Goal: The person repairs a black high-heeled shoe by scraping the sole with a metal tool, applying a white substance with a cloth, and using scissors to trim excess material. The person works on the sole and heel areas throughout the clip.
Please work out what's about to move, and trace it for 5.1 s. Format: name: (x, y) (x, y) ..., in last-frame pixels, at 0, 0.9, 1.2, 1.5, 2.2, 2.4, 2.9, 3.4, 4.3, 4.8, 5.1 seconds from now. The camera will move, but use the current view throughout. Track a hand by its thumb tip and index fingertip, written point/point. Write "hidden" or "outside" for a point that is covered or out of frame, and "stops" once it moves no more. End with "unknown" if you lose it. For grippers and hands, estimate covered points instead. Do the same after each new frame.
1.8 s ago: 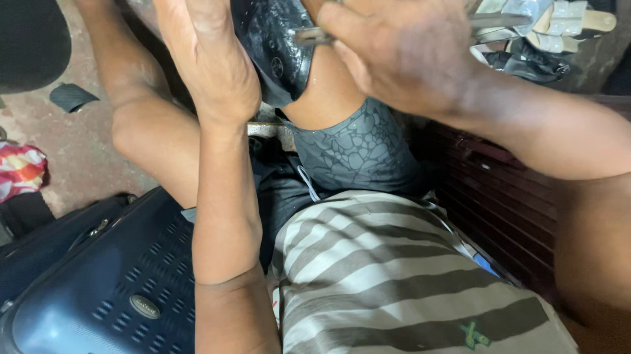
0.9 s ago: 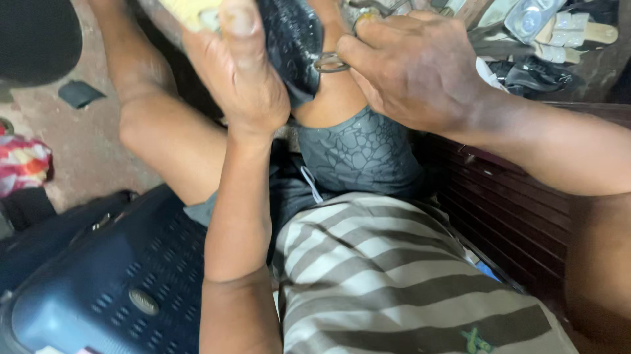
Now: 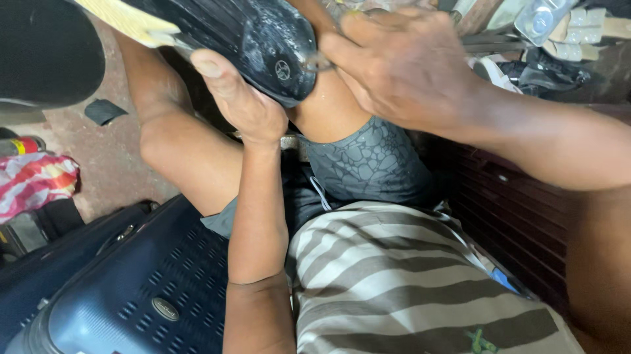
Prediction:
black shoe sole with cream trim: (222, 25) (276, 37) (281, 40) (285, 40) (256, 32) (186, 44) (173, 76) (194, 167) (287, 193) (294, 188) (301, 187)
metal scissors with ring handle: (330, 61) (340, 65) (330, 49) (328, 21) (338, 57) (329, 46) (337, 80) (341, 73) (346, 91) (337, 78) (343, 92)
left hand: (211, 70)/(237, 41) (233, 37)/(256, 5) (236, 15)/outside (238, 25)/outside (242, 67)/(252, 34) (238, 102)/(243, 48) (260, 121)/(261, 53) (331, 152)/(263, 60) (339, 104)/(272, 89) (332, 100)/(271, 98) (327, 99)/(274, 98)
right hand: (326, 57)/(344, 51) (336, 52)/(349, 46) (343, 46)/(343, 34) (340, 41)/(343, 31) (348, 56)/(357, 50) (348, 55)/(357, 52) (339, 79)/(347, 63) (354, 84)/(359, 64) (351, 98)/(368, 93) (336, 105)/(357, 101) (350, 115)/(355, 110)

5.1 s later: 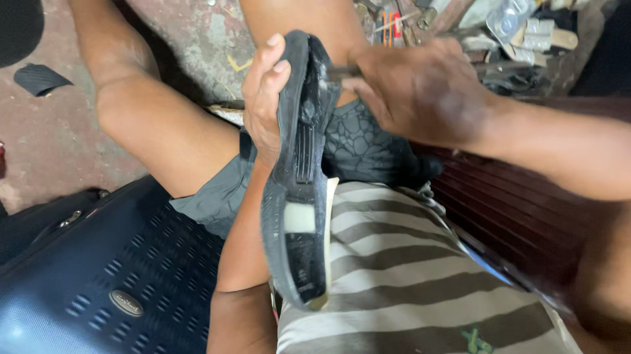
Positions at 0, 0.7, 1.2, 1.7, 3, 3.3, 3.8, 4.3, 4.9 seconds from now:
black shoe sole with cream trim: (301, 169) (235, 216) (269, 184) (249, 175) (245, 151) (240, 143) (227, 133) (233, 133) (235, 127)
metal scissors with ring handle: (347, 73) (386, 43) (285, 43) (275, 62) (267, 108) (266, 116) (249, 103) (257, 119) (258, 118)
left hand: (331, 79)/(280, 70) (295, 107)/(223, 68) (197, 115)/(199, 70) (193, 144)/(254, 113) (169, 147)/(220, 102) (169, 155)/(201, 111) (162, 158)/(189, 90) (170, 144)/(194, 84) (163, 129)/(196, 73)
right hand: (354, 97)/(357, 93) (349, 70)/(354, 68) (254, 91)/(259, 66) (265, 87)/(265, 56) (264, 120)/(274, 107) (265, 128)/(271, 113) (246, 112)/(259, 103) (255, 122)/(261, 112) (258, 116)/(263, 105)

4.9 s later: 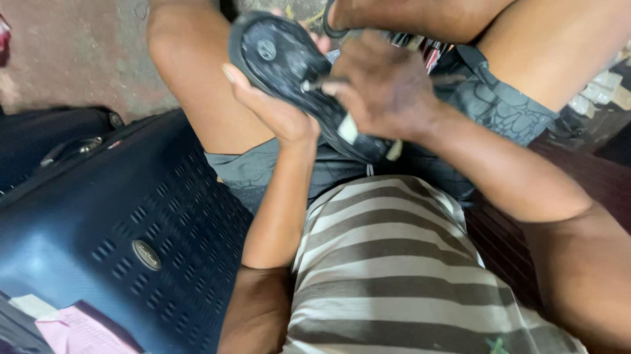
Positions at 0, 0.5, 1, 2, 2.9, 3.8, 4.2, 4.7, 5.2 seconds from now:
black shoe sole with cream trim: (306, 87) (300, 28) (290, 12) (307, 7) stops
metal scissors with ring handle: (333, 84) hidden hidden outside outside outside outside outside outside
left hand: (216, 65)/(271, 10) outside outside outside outside outside outside outside outside

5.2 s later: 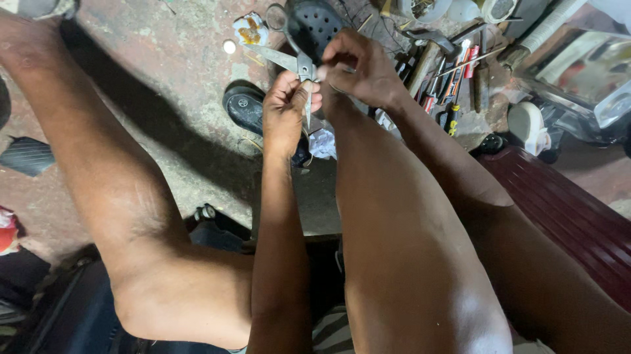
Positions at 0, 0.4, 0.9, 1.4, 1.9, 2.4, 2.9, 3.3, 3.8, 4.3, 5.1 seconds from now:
metal scissors with ring handle: (304, 69) (307, 67) (300, 74) (304, 71) (313, 79) (350, 41) hidden hidden hidden hidden hidden
detachable scissor blade: (284, 59) (287, 57) (326, 48) (375, 32) (359, 25) (393, 76) (426, 99) hidden hidden hidden hidden
left hand: (309, 85)/(311, 75) (310, 84)/(289, 54) (303, 87)/(296, 63) (307, 88)/(302, 68) (315, 96)/(311, 74) (362, 51)/(355, 28) (351, 44)/(351, 23) (176, 107)/(195, 106) (202, 100)/(202, 98) (262, 85)/(251, 73) (339, 78)/(338, 66)
right hand: (325, 72)/(330, 63) (325, 77)/(330, 72) (354, 64)/(360, 62) (376, 43)/(383, 41) (368, 43)/(385, 10) (406, 100)/(408, 86) (424, 116)/(423, 101) (422, 107)/(417, 111) (427, 114)/(439, 102) (390, 128)/(392, 124) (349, 71)/(348, 64)

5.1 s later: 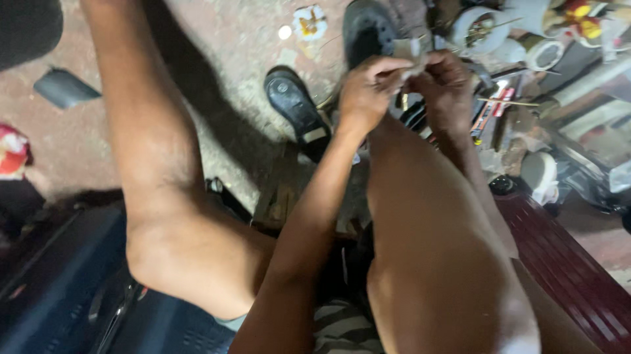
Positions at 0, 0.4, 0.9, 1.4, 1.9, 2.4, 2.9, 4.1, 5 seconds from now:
small white cloth: (412, 55) (414, 58) (418, 69) (411, 68) (449, 34) (444, 7) outside (491, 38) (474, 152)
clear glass bottle: hidden hidden hidden hidden hidden outside (408, 21) outside (397, 9)
left hand: (402, 77)/(406, 65) (406, 74)/(404, 65) (406, 73)/(407, 61) (407, 73)/(402, 65) (407, 13)/outside outside (399, 54)/(387, 1) outside (288, 87)/(267, 86)
right hand: (415, 74)/(419, 66) (425, 71)/(420, 70) (426, 65)/(416, 67) (420, 68)/(413, 64) (454, 33)/(451, 27) outside outside (496, 35)/(491, 34) (485, 152)/(478, 148)

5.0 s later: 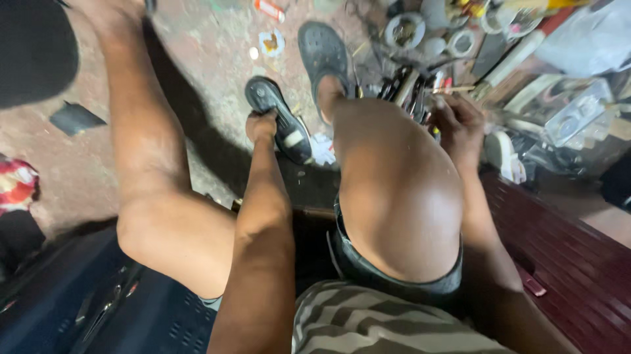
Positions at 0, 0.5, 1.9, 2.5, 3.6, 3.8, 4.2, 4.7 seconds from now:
black shoe sole with cream trim: (280, 120) (272, 179) (260, 351) (258, 298) (262, 253) (264, 257) (258, 262) (277, 252)
small white cloth: (434, 102) (525, 186) (259, 242) (276, 290) (288, 289) (310, 254) (299, 261) (265, 242)
clear glass bottle: (347, 8) (335, 13) (335, 13) (335, 13) hidden hidden hidden hidden
left hand: (274, 105)/(256, 109) (263, 136)/(270, 93) (214, 220)/(264, 199) (207, 186)/(280, 182) (209, 156)/(275, 149) (215, 157)/(281, 158) (205, 162)/(275, 162) (216, 157)/(234, 138)
right hand: (443, 98)/(437, 99) (532, 183)/(531, 178) (274, 248)/(268, 247) (275, 279)/(273, 276) (288, 284)/(284, 284) (322, 246)/(323, 248) (310, 256)/(310, 261) (273, 242)/(264, 233)

